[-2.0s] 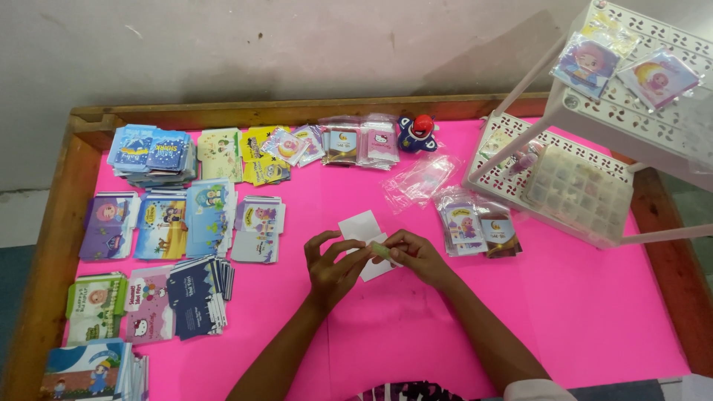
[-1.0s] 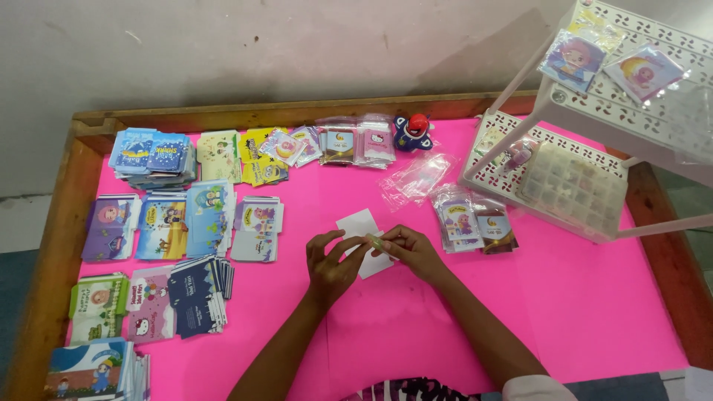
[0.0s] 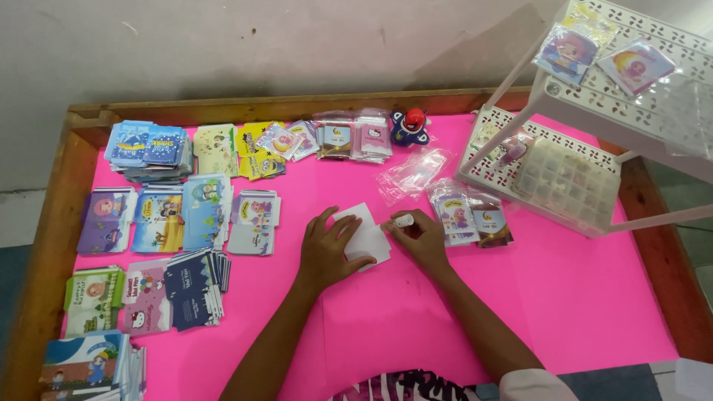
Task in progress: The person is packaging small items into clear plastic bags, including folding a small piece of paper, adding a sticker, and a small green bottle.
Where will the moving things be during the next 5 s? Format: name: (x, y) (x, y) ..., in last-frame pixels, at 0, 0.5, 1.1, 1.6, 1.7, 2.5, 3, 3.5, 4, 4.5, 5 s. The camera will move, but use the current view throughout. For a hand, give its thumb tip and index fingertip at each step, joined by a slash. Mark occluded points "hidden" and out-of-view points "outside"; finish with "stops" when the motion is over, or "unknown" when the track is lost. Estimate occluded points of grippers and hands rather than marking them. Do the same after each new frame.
small green glue stick: (399, 223) (387, 232) (376, 255) (382, 250) (387, 245) (390, 239) (379, 255) (387, 246) (390, 227) (372, 259) (391, 231)
left hand: (373, 256)/(359, 222) (351, 238)/(361, 222) stops
right hand: (386, 226)/(392, 217) (380, 236)/(383, 227) (369, 261)/(371, 251) (374, 258)/(378, 248) (377, 254)/(383, 242) (378, 247)/(386, 235) (370, 262)/(374, 253) (378, 255)/(382, 244) (379, 231)/(386, 223) (366, 263)/(367, 254) (380, 236)/(385, 228)

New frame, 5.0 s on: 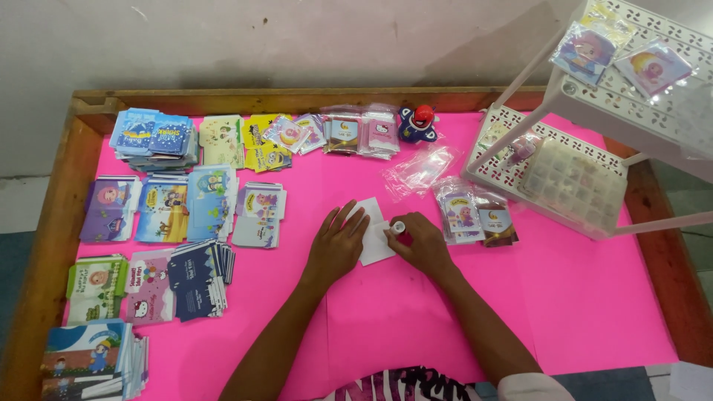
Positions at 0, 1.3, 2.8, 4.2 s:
small green glue stick: (397, 227) (360, 171) stops
small printed paper envelope with white inside: (369, 231) (367, 222) (370, 216) (368, 216)
left hand: (359, 235)/(369, 219) (374, 242)/(372, 243) (362, 239)/(364, 228) (357, 242)/(363, 226)
right hand: (386, 231)/(391, 223) (364, 185)/(375, 166) (386, 235)/(393, 234) (369, 244)/(374, 242)

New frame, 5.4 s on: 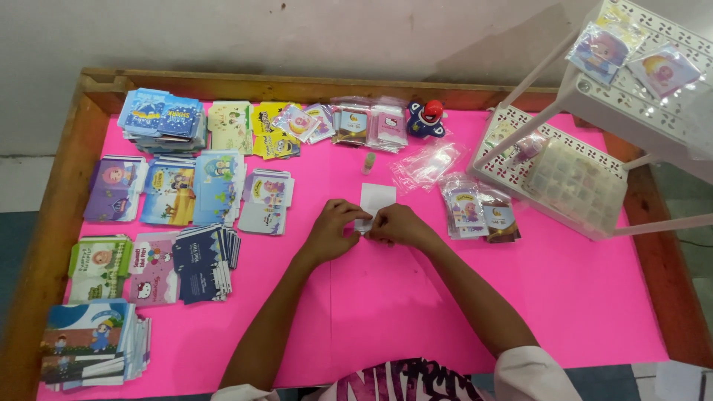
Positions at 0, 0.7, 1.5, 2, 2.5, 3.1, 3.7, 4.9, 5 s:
small printed paper envelope with white inside: (375, 207) (376, 207) (376, 211) (381, 243) stops
left hand: (358, 235)/(368, 219) (356, 236)/(367, 219) (370, 242)/(373, 225) (376, 245)/(376, 232) (377, 226)/(380, 222) (370, 238)/(377, 232) stops
right hand: (369, 236)/(376, 235) (368, 237)/(377, 237) (400, 233)/(406, 228) (396, 234)/(396, 217) (399, 233)/(393, 222) (400, 237)/(398, 231) (382, 226)/(390, 230) (406, 226)/(410, 229) (404, 223)/(407, 226)

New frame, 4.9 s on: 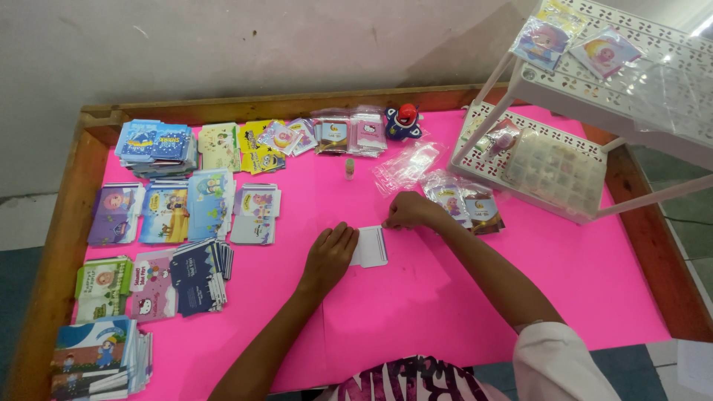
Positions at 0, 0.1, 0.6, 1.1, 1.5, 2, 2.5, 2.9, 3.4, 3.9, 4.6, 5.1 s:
small printed paper envelope with white inside: (367, 246) (367, 246) (366, 248) (369, 247) (370, 248) (370, 247) (370, 247) (366, 250) (359, 245) (355, 235) (362, 227) (365, 243)
left hand: (350, 240)/(356, 234) (351, 240)/(357, 234) (351, 238)/(357, 234) (363, 243)/(358, 233) (364, 243)/(362, 232) (363, 242)/(362, 232) (363, 243)/(364, 232) (356, 239)/(362, 223) (354, 234)/(348, 212) (346, 227)/(325, 201) (346, 230)/(344, 221) (341, 230)/(352, 229)
right hand: (391, 226)/(396, 228) (389, 223)/(392, 226) (368, 228)/(373, 230) (386, 229)/(392, 231) (375, 227)/(382, 230) (382, 227)/(390, 230) (383, 224)/(389, 222) (372, 234)/(372, 226) (374, 241)/(374, 228) (374, 236)/(374, 229) (379, 231)/(377, 224) (385, 231)/(378, 225)

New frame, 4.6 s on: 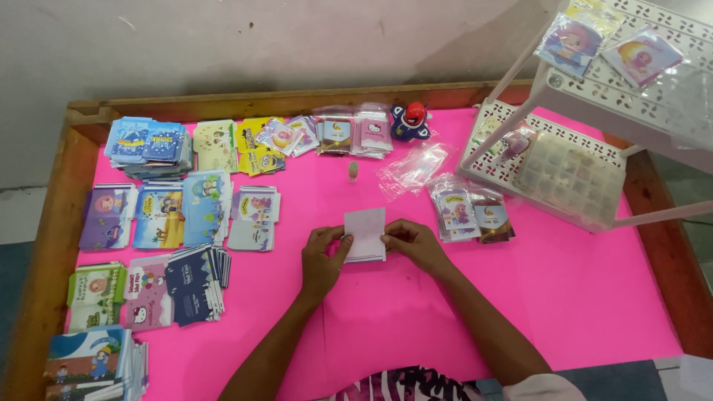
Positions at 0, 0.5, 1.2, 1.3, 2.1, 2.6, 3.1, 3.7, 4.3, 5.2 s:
small printed paper envelope with white inside: (364, 235) (368, 252) (366, 231) (363, 234) (359, 237) (366, 244) (365, 269) (367, 271) (365, 267) (362, 264)
left hand: (348, 238)/(346, 228) (343, 239)/(354, 238) (365, 248)/(346, 222) (358, 243)/(345, 227) (346, 235)/(342, 230) (352, 241)/(347, 236) (367, 254)/(364, 244) (358, 247)/(357, 248) (354, 243)/(354, 247) (351, 239)/(350, 243)
right hand: (383, 240)/(381, 232) (388, 239)/(382, 233) (390, 229)/(388, 226) (385, 234)/(384, 231) (379, 245)/(378, 242) (375, 245)/(375, 244) (370, 260)/(370, 258) (370, 262)/(370, 259) (372, 255)/(371, 252) (375, 254)/(375, 253)

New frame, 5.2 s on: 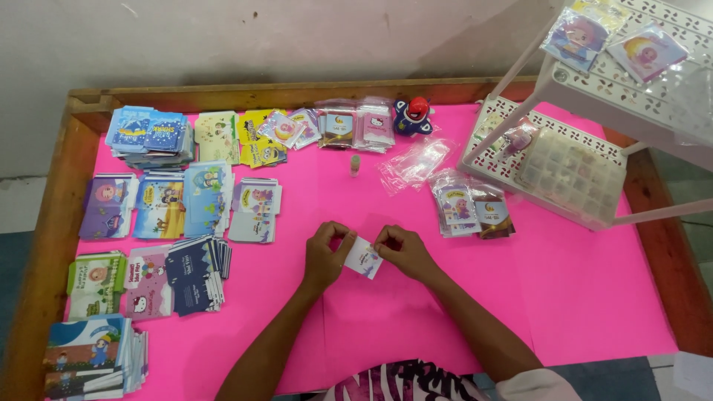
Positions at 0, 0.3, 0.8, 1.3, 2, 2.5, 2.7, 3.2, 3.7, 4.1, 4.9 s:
small printed paper envelope with white inside: (362, 257) (358, 254) (358, 249) (357, 246) (358, 243) (369, 240) (369, 244) (370, 265) stops
left hand: (352, 233)/(351, 237) (347, 230)/(347, 236) (345, 228)/(344, 234) (343, 227)/(342, 233) (343, 225)/(342, 228) (351, 235)/(348, 211) (356, 238)/(355, 218) (363, 254)/(369, 241) stops
right hand: (375, 248)/(376, 247) (379, 248)/(379, 249) (382, 243)/(375, 243) (382, 236)/(376, 237) (372, 247)/(374, 229) (385, 235)/(381, 233) (399, 220)/(387, 214) (400, 181)/(409, 172) (409, 182)/(402, 177) (405, 187)/(400, 178) (394, 190)/(399, 190)

